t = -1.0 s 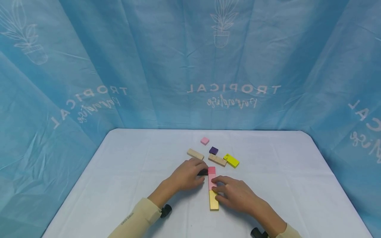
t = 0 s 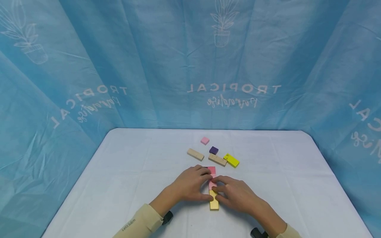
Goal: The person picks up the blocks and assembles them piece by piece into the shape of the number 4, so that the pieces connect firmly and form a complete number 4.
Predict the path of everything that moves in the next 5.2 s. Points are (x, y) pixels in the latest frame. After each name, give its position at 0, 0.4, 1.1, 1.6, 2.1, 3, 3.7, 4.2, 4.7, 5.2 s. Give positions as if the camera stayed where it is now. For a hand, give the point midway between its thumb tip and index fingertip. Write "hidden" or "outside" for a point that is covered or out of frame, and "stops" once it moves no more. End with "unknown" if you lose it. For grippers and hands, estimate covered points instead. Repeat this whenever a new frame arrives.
right hand: (209, 194) (208, 194) (208, 193) (213, 186) (225, 167) (228, 162) (228, 162) (228, 161) (227, 163) (225, 167)

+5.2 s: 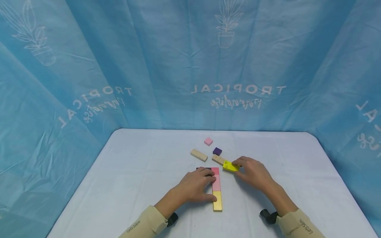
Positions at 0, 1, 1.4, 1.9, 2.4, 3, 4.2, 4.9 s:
bright yellow rectangular block: (231, 167) (227, 171) stops
right hand: (229, 168) (225, 173) (225, 173) (225, 173) (224, 164) (220, 161) (218, 162) (221, 161)

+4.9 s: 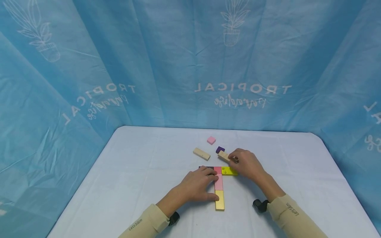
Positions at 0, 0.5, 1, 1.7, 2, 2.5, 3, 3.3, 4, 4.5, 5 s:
long natural wood block: (226, 157) (231, 154) (230, 153) (224, 153) (222, 153) (220, 153) (218, 153) (218, 154) (216, 155) stops
small purple square block: (220, 150) (220, 150) (220, 150) (215, 151) (214, 151) (213, 152) (212, 151) stops
right hand: (224, 160) (229, 157) (228, 156) (222, 156) (219, 156) (216, 156) (214, 157) (213, 157) (211, 157) (211, 159) (212, 156)

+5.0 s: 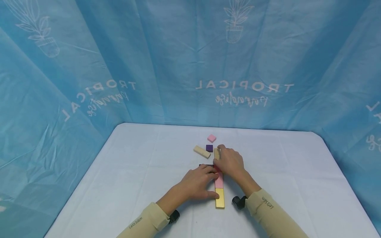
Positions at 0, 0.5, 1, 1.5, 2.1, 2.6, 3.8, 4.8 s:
right hand: (213, 154) (212, 155) (211, 155) (211, 155) (213, 165) (214, 173) (212, 179) (212, 179)

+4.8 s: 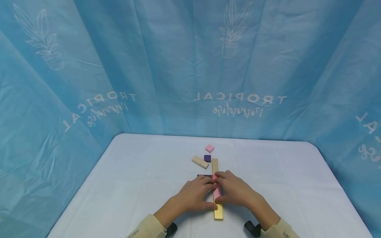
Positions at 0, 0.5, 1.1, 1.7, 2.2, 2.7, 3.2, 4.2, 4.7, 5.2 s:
left hand: (213, 196) (214, 196) (213, 196) (214, 195) (213, 195) (213, 196) (209, 191) (201, 164) (200, 158) (202, 157)

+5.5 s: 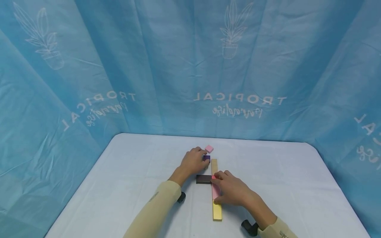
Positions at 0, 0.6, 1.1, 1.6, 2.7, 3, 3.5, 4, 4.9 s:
small purple square block: (207, 159) (207, 157) (207, 156) (207, 154) (197, 166) (194, 170) (192, 173) (191, 176) (192, 178)
left hand: (203, 156) (204, 157) (203, 155) (205, 154) (195, 166) (193, 169) (190, 174) (191, 177) (191, 179)

